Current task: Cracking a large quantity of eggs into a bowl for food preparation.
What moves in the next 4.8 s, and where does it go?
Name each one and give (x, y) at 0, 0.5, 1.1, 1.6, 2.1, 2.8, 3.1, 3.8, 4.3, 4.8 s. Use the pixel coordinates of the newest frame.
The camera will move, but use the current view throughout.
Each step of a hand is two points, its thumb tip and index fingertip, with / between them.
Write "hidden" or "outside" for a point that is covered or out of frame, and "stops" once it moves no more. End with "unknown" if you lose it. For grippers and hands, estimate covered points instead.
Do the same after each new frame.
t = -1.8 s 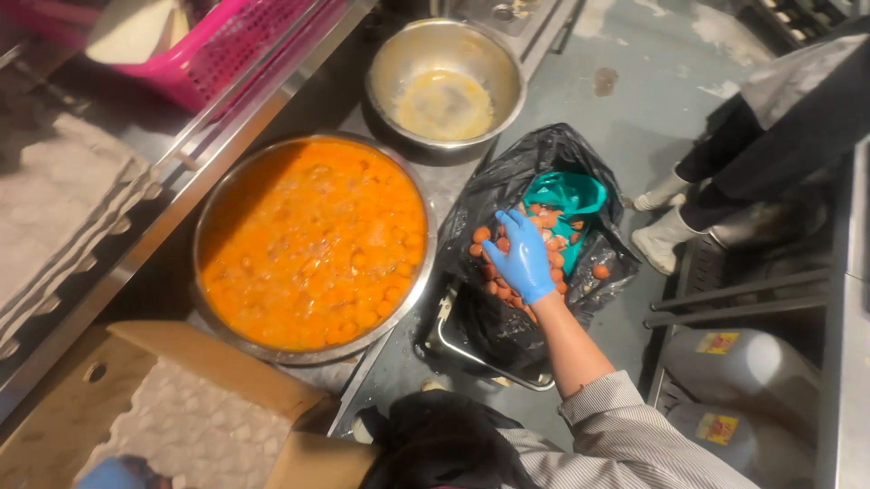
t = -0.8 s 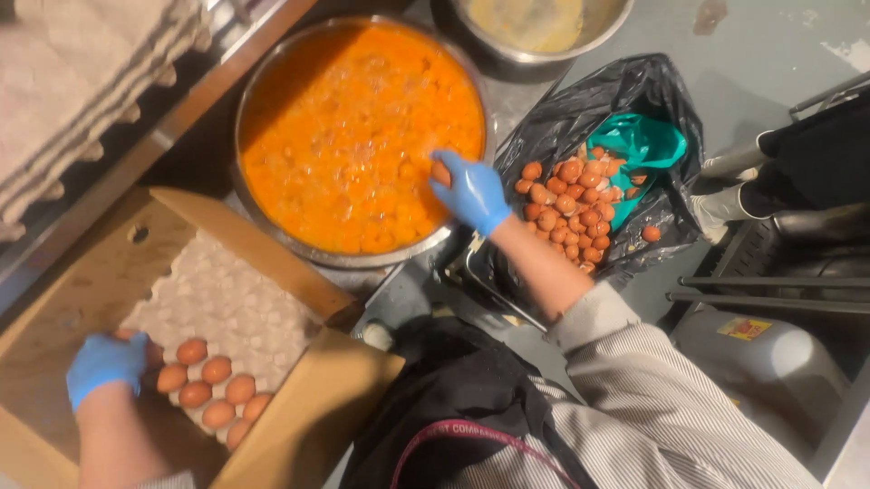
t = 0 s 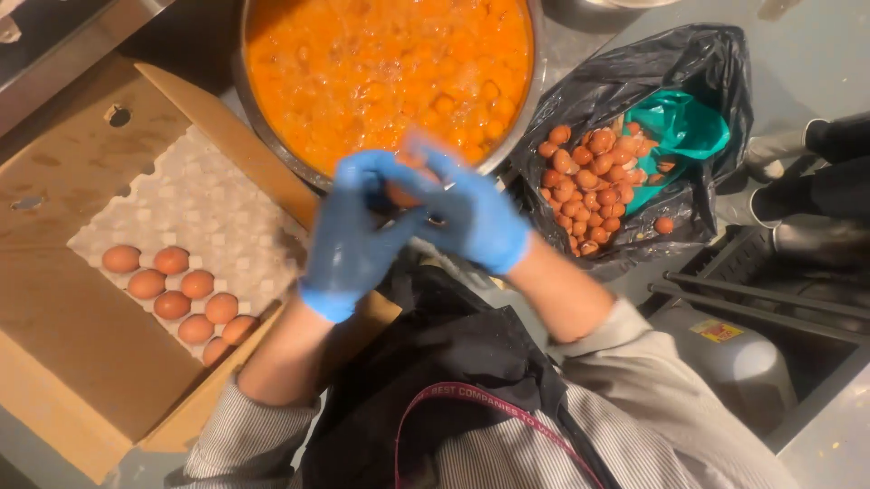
brown egg: (405, 186) (483, 112) (626, 118) hidden hidden hidden hidden hidden hidden hidden
brown egg: (121, 258) (128, 244) (138, 223) (454, 152) (461, 92) hidden hidden hidden hidden hidden
brown egg: (171, 259) (171, 259) (171, 259) (171, 259) (199, 276) (281, 202) (460, 140) (527, 47) hidden hidden
brown egg: (147, 284) (147, 284) (147, 284) (147, 284) (147, 284) (147, 284) (147, 284) (147, 251) (147, 237) (169, 239)
left hand: (402, 207)/(375, 158) (167, 226)/(121, 201) (148, 219)/(137, 210) (313, 179)/(317, 149) (205, 263)/(180, 255) (278, 229)/(268, 188) (309, 198)/(301, 162) (162, 275)/(151, 276) (165, 249)/(144, 224) (184, 246)/(158, 222)
right hand: (425, 208)/(408, 148) (468, 119)/(480, 96) (598, 131)/(644, 79) (441, 156)/(449, 124) (451, 99)/(465, 85) (476, 166)/(479, 106) (445, 152)/(455, 115) (511, 47)/(528, 41) (598, 145)/(611, 133) (521, 174)/(523, 171)

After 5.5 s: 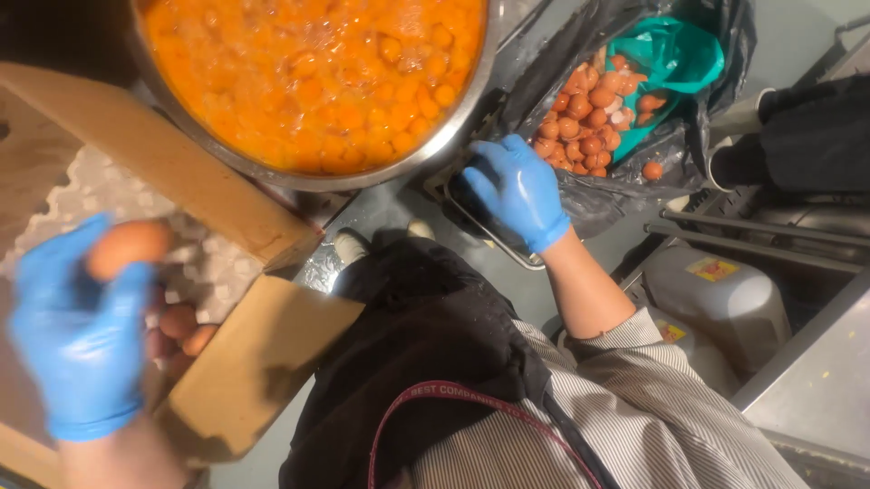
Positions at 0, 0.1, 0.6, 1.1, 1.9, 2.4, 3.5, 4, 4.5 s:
brown egg: (130, 247) (239, 231) (424, 107) (426, 7) hidden hidden hidden hidden hidden
brown egg: hidden hidden hidden (158, 274) (427, 85) (419, 34) hidden hidden hidden
brown egg: (177, 322) (177, 322) (177, 322) (177, 322) (186, 303) (190, 293) (416, 88) (394, 38) outside
brown egg: (112, 315) (112, 315) (112, 315) (112, 315) (112, 315) (112, 315) (112, 315) (133, 294) (63, 292)
left hand: (156, 260)/(115, 223) (265, 253)/(234, 204) (135, 262)/(107, 238) (160, 282)/(155, 259) (190, 244)/(160, 211) (206, 302)/(186, 291) (198, 252)/(159, 218) (143, 304)/(139, 292) (85, 303)/(57, 287)
right hand: (467, 175)/(474, 150) (429, 189)/(433, 146) (438, 99)/(441, 64) (438, 15)/outside (414, 93)/(417, 60) (407, 45)/(427, 21) (400, 92)/(404, 63) (383, 48)/(404, 18) (615, 7)/outside

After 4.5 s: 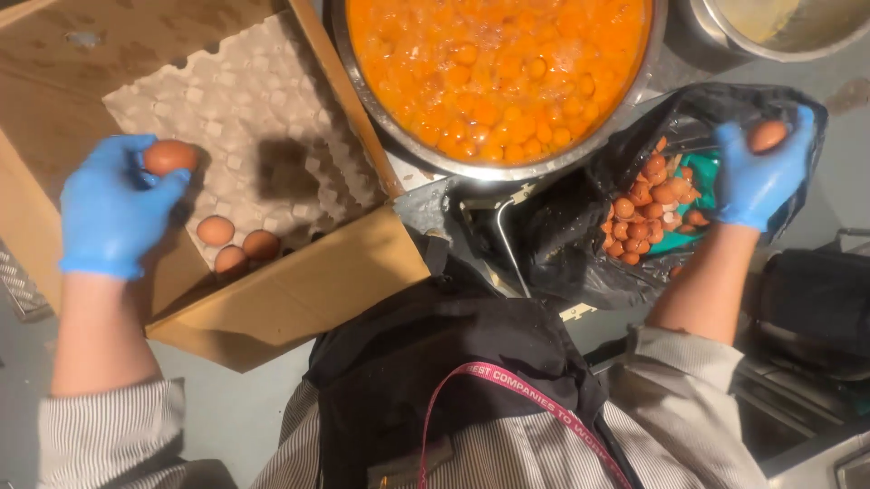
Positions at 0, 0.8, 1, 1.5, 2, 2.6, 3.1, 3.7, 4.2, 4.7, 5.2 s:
brown egg: (170, 158) (566, 143) (569, 95) (729, 141) hidden hidden hidden hidden hidden hidden hidden
brown egg: (215, 231) (216, 227) (220, 230) (188, 200) (530, 143) (551, 80) (755, 161) hidden hidden hidden hidden
brown egg: (261, 244) (261, 244) (261, 244) (261, 244) (261, 244) (268, 248) (273, 251) (478, 206) (569, 129) (723, 112) hidden
brown egg: (231, 261) (231, 261) (231, 261) (231, 261) (231, 261) (231, 261) (231, 261) (231, 261) (213, 252) (194, 244) (489, 196)
left hand: (183, 176)/(162, 151) (236, 232)/(212, 214) (231, 253)/(212, 235) (200, 218)/(182, 183) (395, 200)/(380, 141) (332, 229)/(352, 188) (266, 241)/(265, 252) (470, 231)/(455, 208) (265, 277)/(253, 263) (212, 258)/(211, 239) (464, 225)/(454, 157)
right hand: (730, 132)/(786, 99) (551, 142)/(574, 116) (551, 97)/(574, 78) (694, 157)/(766, 119) (508, 146)/(531, 108) (531, 79)/(558, 69) (734, 156)/(755, 145) (506, 228)/(543, 184) (547, 136)/(569, 109) (691, 113)/(725, 88) (444, 227)/(450, 188)

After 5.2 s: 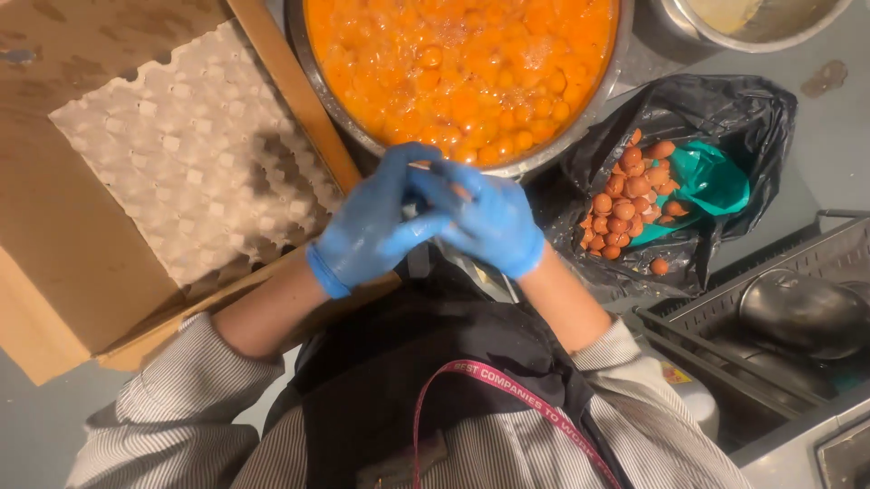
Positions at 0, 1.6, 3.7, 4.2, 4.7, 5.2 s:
brown egg: (459, 194) (649, 50) hidden hidden hidden hidden
gray pulp egg tray: (197, 160) (151, 132) hidden hidden hidden hidden
brown egg: hidden hidden (308, 165) (329, 168) (346, 171) (509, 112)
left hand: (436, 224)/(424, 157) (24, 232)/(46, 203) (219, 203)/(171, 174) (360, 202)/(362, 188) (348, 179)/(354, 161) (277, 97)/(275, 88)
right hand: (420, 228)/(422, 189) (639, 70)/(665, 49) outside unknown

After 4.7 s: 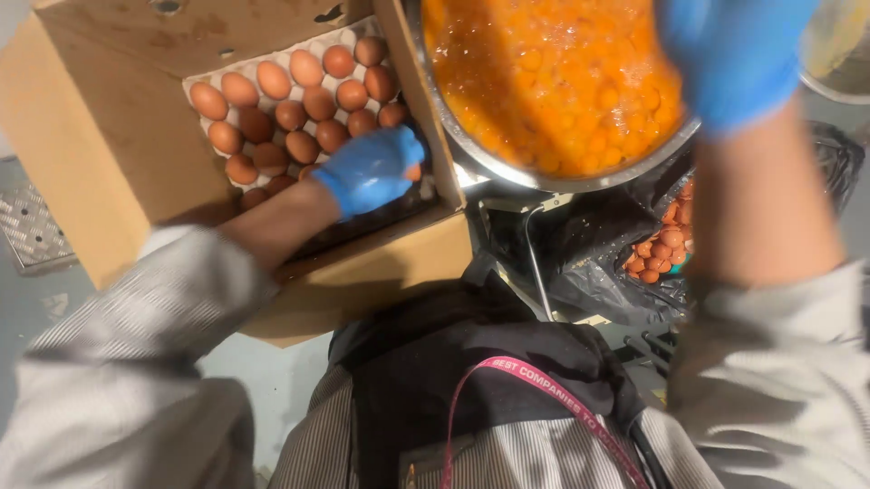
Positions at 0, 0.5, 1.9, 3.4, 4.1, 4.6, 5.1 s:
brown egg: (412, 171) (586, 131) hidden hidden hidden hidden hidden
brown egg: (393, 115) hidden hidden (457, 75) (619, 124) (610, 86) hidden
brown egg: (381, 83) hidden hidden hidden (354, 71) (389, 68) (454, 64)
left hand: (409, 177)/(417, 159) (365, 96)/(360, 84) (435, 95)/(431, 46) (451, 108)/(451, 45) (342, 71)/(342, 54) (357, 75)/(351, 44) (460, 97)/(456, 38)

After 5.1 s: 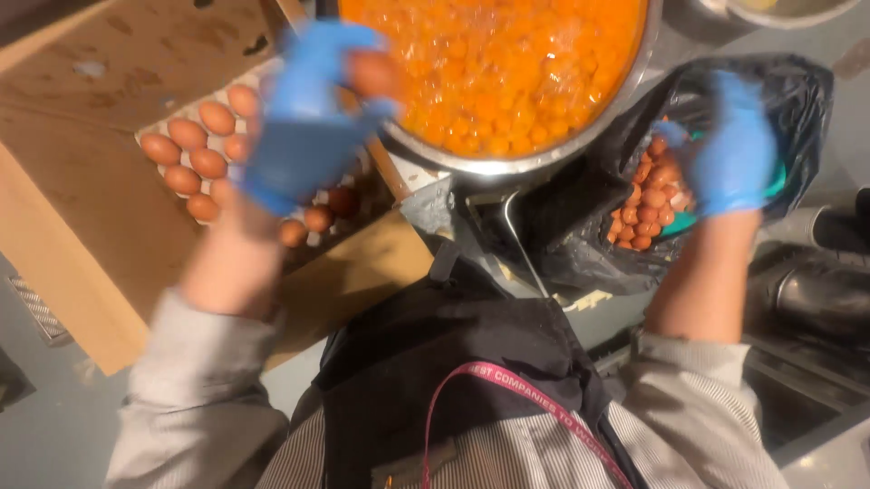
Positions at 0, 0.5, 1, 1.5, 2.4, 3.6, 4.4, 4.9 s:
brown egg: (372, 73) (566, 134) (600, 42) hidden hidden hidden hidden hidden
brown egg: hidden hidden hidden (410, 148) (576, 60) hidden hidden hidden
brown egg: (344, 200) (344, 200) (344, 200) (342, 199) (339, 197) (572, 105) hidden hidden
brown egg: (326, 168) (326, 168) (326, 168) (326, 168) (326, 168) (323, 170) (299, 109) (566, 131)
left hand: (387, 105)/(370, 48) (293, 73)/(287, 69) (305, 72)/(293, 54) (414, 178)/(401, 129) (334, 201)/(346, 181) (324, 171)/(311, 160) (314, 149)/(296, 102) (395, 114)/(377, 98)
right hand: (657, 131)/(721, 77) (555, 129)/(572, 108) (584, 51)/(603, 35) (569, 160)/(635, 90) (558, 72)/(577, 57) (552, 113)/(574, 87) (722, 140)/(780, 118) (549, 135)/(564, 112)

